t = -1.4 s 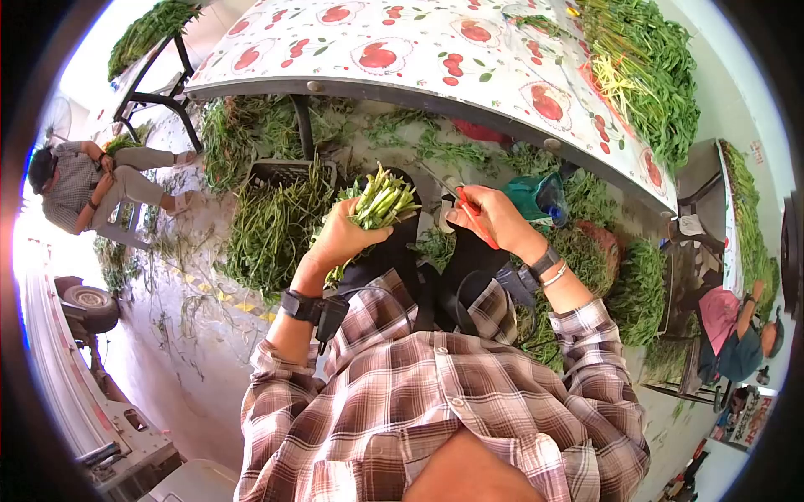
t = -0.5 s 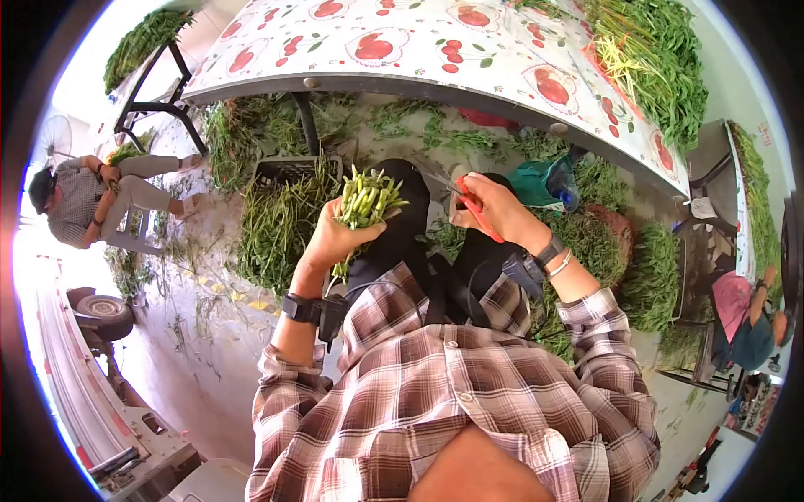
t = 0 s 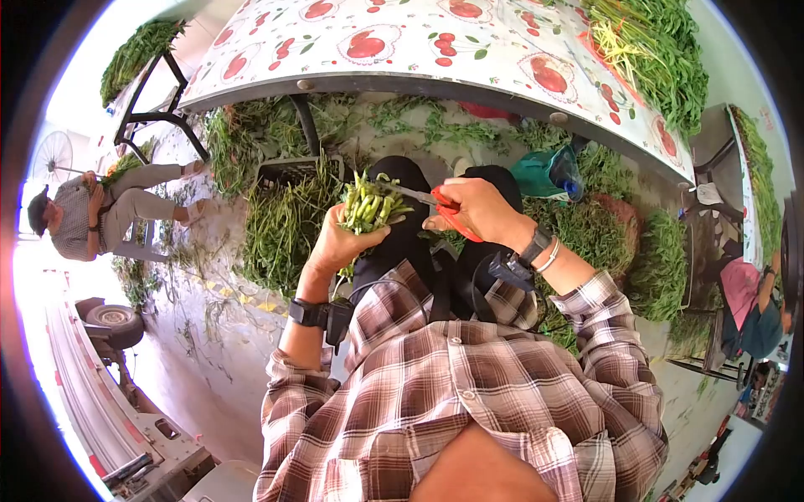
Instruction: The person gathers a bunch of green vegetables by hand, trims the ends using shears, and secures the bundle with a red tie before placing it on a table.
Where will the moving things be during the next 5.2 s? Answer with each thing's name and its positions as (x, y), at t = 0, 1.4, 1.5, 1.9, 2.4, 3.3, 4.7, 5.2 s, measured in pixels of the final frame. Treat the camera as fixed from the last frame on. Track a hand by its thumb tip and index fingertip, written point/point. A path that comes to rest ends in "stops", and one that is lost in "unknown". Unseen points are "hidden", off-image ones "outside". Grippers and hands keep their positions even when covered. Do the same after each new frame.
bunch of green vegetables: (367, 211) (377, 195) (371, 195) (407, 196) (400, 194) (398, 194) (399, 193) (375, 191)
red-handled shears: (442, 205) (494, 180) (502, 150) (522, 60) (525, 49) stops
red tie: hidden hidden hidden hidden hidden (616, 69) (673, 66) (599, 87)
left hand: (389, 231)/(386, 215) (388, 216)/(386, 199) (383, 215)/(382, 201) (410, 216)/(405, 201) (404, 217)/(398, 199) (400, 213)/(393, 200) (399, 212)/(392, 197) (385, 213)/(386, 199)
right hand: (428, 233)/(447, 206) (478, 190)/(491, 167) (490, 171)/(507, 145) (526, 80)/(537, 71) (577, 79)/(577, 67) (626, 80)/(627, 82) (659, 74)/(655, 70) (555, 93)/(548, 91)

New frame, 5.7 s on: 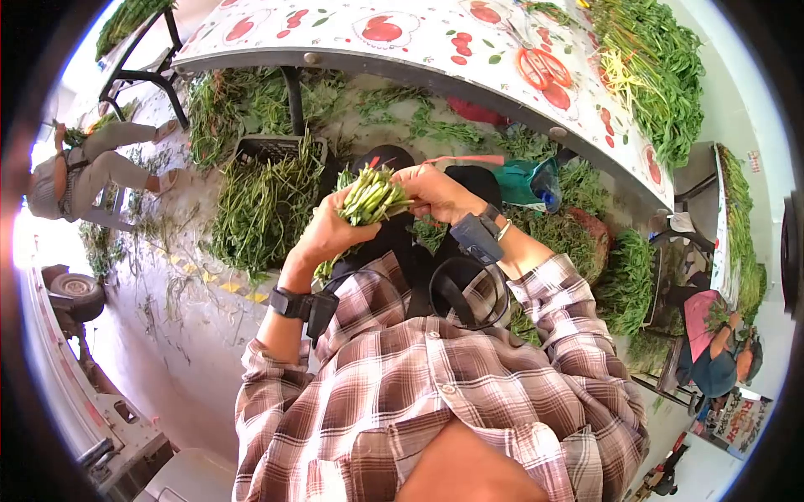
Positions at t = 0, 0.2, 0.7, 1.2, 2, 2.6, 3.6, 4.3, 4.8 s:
bunch of green vegetables: (366, 203) (370, 198) (368, 181) (332, 223) (331, 223) (329, 219) (374, 221) (369, 225) (366, 225)
red tie: (440, 159) (431, 155) (434, 184) (416, 222) (431, 200) (416, 213) (422, 210) (401, 198) (407, 203)
left hand: (381, 225)/(384, 193) (379, 220)/(382, 200) (380, 199)/(380, 185) (418, 213)/(405, 200) (413, 215)/(411, 210) (405, 201)/(405, 195) (396, 184)/(404, 183) (383, 176)/(392, 180) (390, 184)/(398, 183)
right hand: (389, 185)/(391, 189) (388, 186)/(388, 198) (408, 221)/(412, 229) (408, 199)/(416, 198) (417, 199)/(408, 188) (405, 188)/(405, 185) (408, 186)/(411, 188) (393, 192)/(403, 178) (400, 188)/(404, 183)

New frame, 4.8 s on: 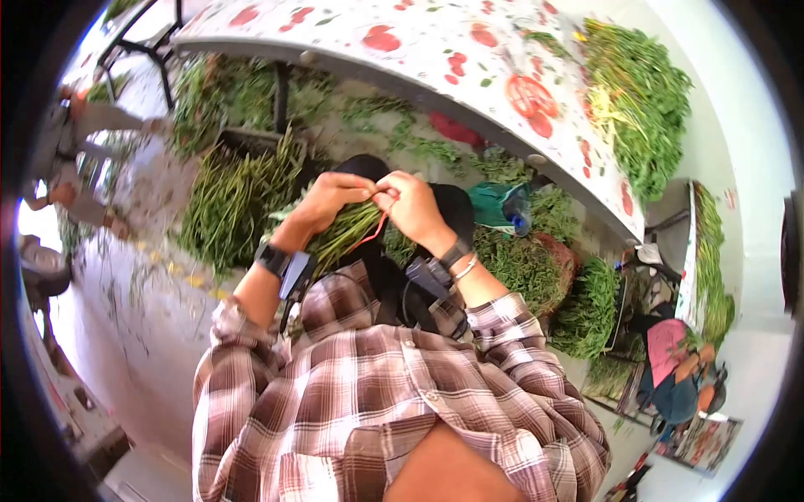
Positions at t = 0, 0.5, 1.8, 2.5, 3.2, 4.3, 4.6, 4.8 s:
bunch of green vegetables: (339, 231) (327, 239) (298, 235) (303, 233) (320, 247) (337, 242) (327, 239) (320, 234)
red tie: (382, 213) (392, 211) (393, 207) (392, 211) (392, 220) (398, 225) stops
left hand: (367, 193)/(374, 193) (373, 194)/(375, 189) (376, 205)/(369, 196) (373, 198)/(367, 193) (365, 202)/(359, 202) (374, 193)/(366, 204) (382, 212)/(377, 204) (382, 212)/(380, 202)
right hand: (377, 198)/(381, 193) (385, 194)/(384, 191) (388, 192)/(383, 192) (384, 195)/(377, 191) (399, 211)/(400, 209) (396, 210)/(395, 213) (394, 208)/(393, 209) (391, 211)/(392, 207)

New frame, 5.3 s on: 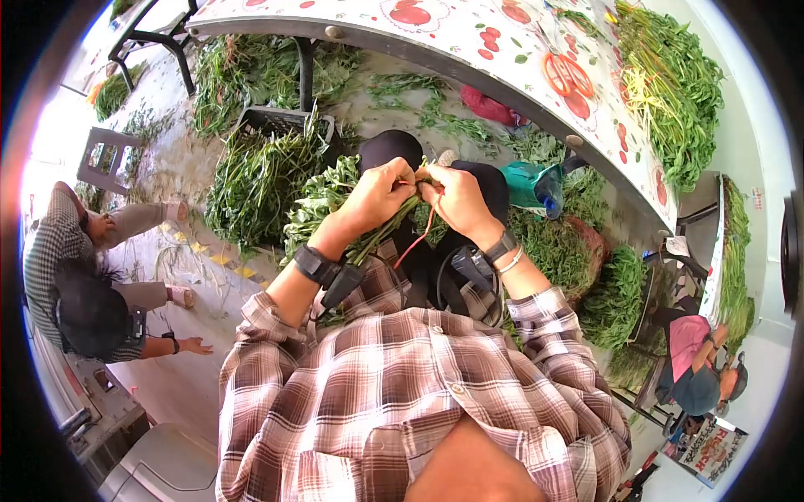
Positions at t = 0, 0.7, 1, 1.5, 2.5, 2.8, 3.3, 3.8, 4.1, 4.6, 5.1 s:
bunch of green vegetables: (354, 216) (366, 221) (368, 223) (371, 219) (368, 215) (367, 217) (365, 216) (368, 218) (343, 213) stops
red tie: (428, 207) (419, 210) (424, 209) (415, 196) (405, 187) (405, 190) (406, 189) (414, 188) (425, 193) (416, 177) (407, 180)
left hand: (412, 188)/(407, 181) (404, 189)/(400, 186) (404, 189)/(397, 183) (405, 181)/(396, 172) (404, 172)/(397, 161) (401, 172)/(394, 161) (403, 171)/(402, 163) (391, 181)/(393, 181) (409, 196)/(399, 172) (398, 204)/(390, 183) (395, 207)/(388, 185)
right hand: (423, 186)/(420, 179) (422, 201)/(424, 199) (421, 192)/(423, 187) (419, 183)/(413, 176) (414, 175)/(409, 172) (413, 175)/(407, 171) (413, 172)/(412, 173) (420, 171)/(420, 175) (423, 168)/(420, 170) (427, 169)/(428, 156) (442, 146)/(444, 156)

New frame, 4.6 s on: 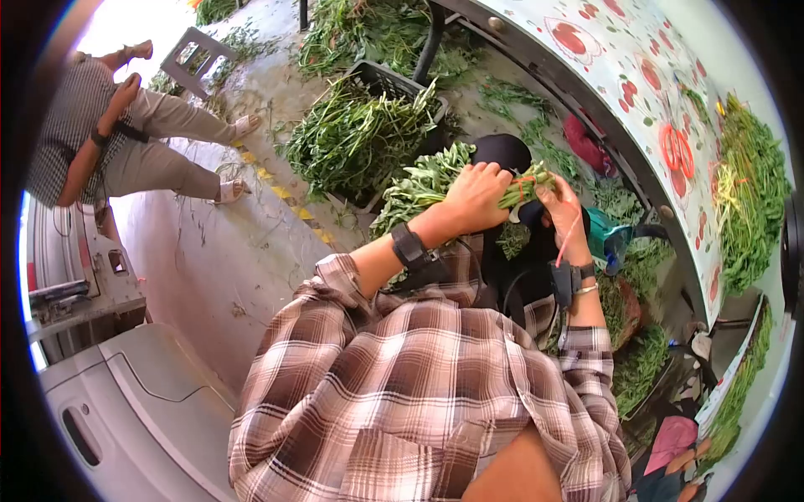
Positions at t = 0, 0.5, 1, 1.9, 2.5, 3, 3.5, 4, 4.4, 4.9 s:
bunch of green vegetables: (446, 191) (445, 190) (484, 173) (481, 181) (445, 173) (420, 96) (499, 87) (538, 113) (569, 142) (561, 177)
red tie: (528, 188) (520, 188) (496, 164) (500, 168) (446, 176) (417, 66) (517, 100) (547, 122) (567, 139) (587, 158)
left hand: (502, 206)/(503, 185) (500, 208)/(500, 185) (493, 188)/(498, 168) (500, 197)/(495, 176) (448, 191)/(463, 167) (422, 87)/(431, 62) (520, 114)/(519, 86) (563, 157)/(559, 127) (598, 199)/(592, 145) (630, 181)/(610, 133)
right hand: (543, 186)/(543, 174) (558, 171)/(555, 180) (538, 177)/(538, 162) (527, 170)/(531, 168) (558, 177)/(557, 175) (534, 168)/(536, 153) (557, 176)/(570, 141) (526, 200)/(562, 138) (534, 200)/(558, 150) (527, 215)/(542, 170)

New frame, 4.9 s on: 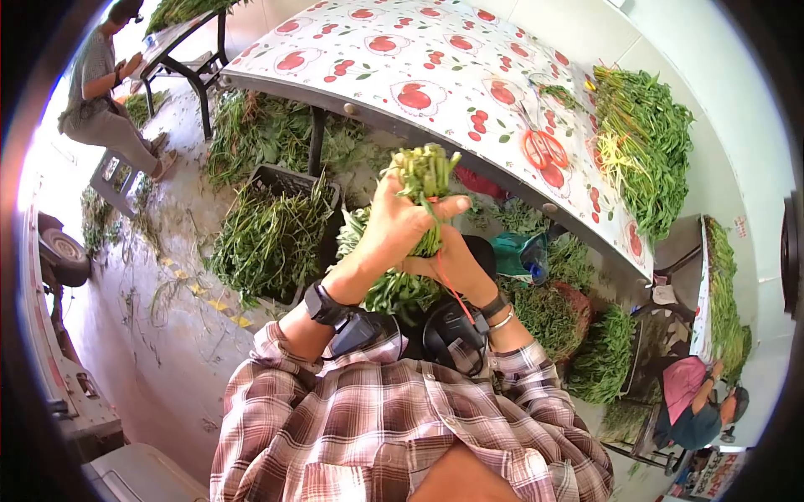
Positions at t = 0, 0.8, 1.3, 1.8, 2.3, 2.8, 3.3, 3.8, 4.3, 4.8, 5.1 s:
bunch of green vegetables: (412, 226) (407, 254) (412, 261) (412, 262) (420, 269) (433, 268) (435, 271) (448, 274) (677, 250) (674, 131) (645, 147)
red tie: (430, 201) (421, 233) (425, 226) (423, 238) (436, 235) (448, 228) (445, 228) (454, 245) (701, 227) (664, 117) (631, 131)
left hand: (464, 204)/(443, 171) (343, 118)/(350, 125) (414, 188)/(388, 197) (319, 139)/(320, 163) (401, 201)/(395, 191) (411, 210)/(408, 196) (425, 221)/(429, 207) (352, 149)/(350, 143) (363, 219)/(365, 205) (376, 229)/(378, 222) (373, 222)/(375, 218)
right hand: (399, 267)/(401, 226) (412, 283)/(408, 258) (412, 281)/(411, 255) (419, 289)/(416, 262) (425, 290)/(422, 267) (432, 283)/(431, 265) (436, 287)/(433, 267) (452, 297)/(450, 275) (681, 255)/(690, 236) (672, 145)/(679, 135) (659, 150)/(651, 136)

